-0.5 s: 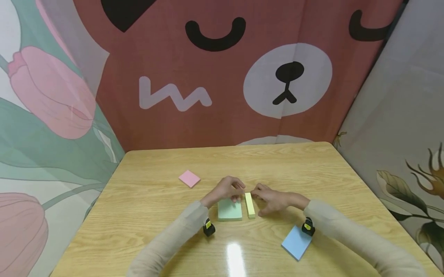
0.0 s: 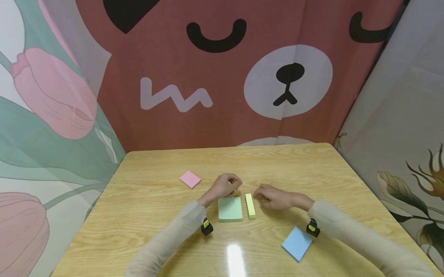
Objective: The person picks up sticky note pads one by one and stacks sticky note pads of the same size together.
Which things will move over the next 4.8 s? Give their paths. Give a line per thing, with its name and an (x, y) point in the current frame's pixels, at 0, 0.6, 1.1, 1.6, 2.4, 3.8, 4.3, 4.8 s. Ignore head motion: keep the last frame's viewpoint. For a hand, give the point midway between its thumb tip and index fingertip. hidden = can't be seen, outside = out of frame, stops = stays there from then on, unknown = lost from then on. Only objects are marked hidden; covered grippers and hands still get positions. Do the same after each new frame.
left hand: (243, 183) (237, 178) (229, 178) (222, 173) (211, 174) (197, 181) stops
right hand: (259, 202) (262, 204) (267, 215) (273, 225) (280, 234) (291, 248) (294, 251) (295, 253)

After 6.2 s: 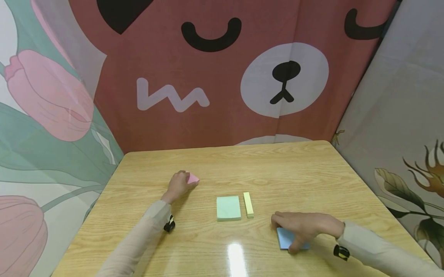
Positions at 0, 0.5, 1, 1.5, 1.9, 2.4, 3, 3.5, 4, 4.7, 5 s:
blue sticky note pad: (293, 239) (292, 240) (291, 240) (286, 234) (283, 231) (277, 220) (273, 211) (270, 209) stops
right hand: (283, 242) (283, 241) (283, 229) (282, 222) (280, 219) (277, 209) (274, 200) (272, 199) stops

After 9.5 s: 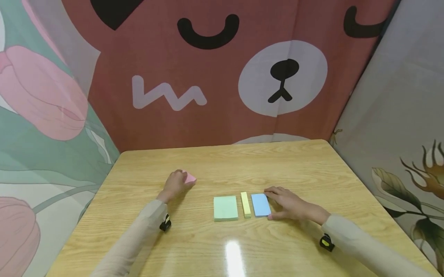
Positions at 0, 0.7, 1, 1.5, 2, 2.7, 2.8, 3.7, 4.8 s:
left hand: (191, 184) (190, 180) (188, 184) (188, 181) (188, 179) (187, 178) (187, 179) (185, 175) (188, 175)

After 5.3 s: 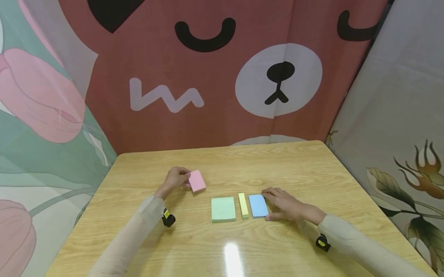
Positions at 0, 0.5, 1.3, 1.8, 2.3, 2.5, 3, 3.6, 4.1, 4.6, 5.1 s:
pink sticky note pad: (196, 181) (205, 180) (216, 180) (221, 182) (230, 181) (232, 181) (237, 182) (244, 185) (250, 189) (255, 193) (257, 196)
left hand: (192, 175) (201, 173) (213, 173) (218, 174) (227, 172) (230, 172) (235, 174) (242, 177) (248, 181) (253, 184) (255, 186)

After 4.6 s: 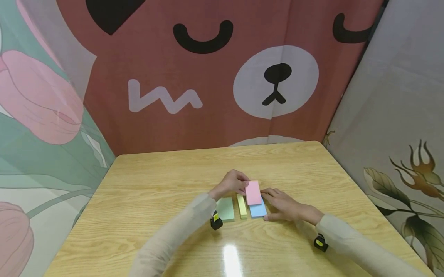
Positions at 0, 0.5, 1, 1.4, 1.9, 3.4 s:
pink sticky note pad: (253, 193) (256, 196) (256, 197) (257, 200) (258, 203) (257, 204)
left hand: (251, 184) (254, 187) (254, 188) (254, 191) stops

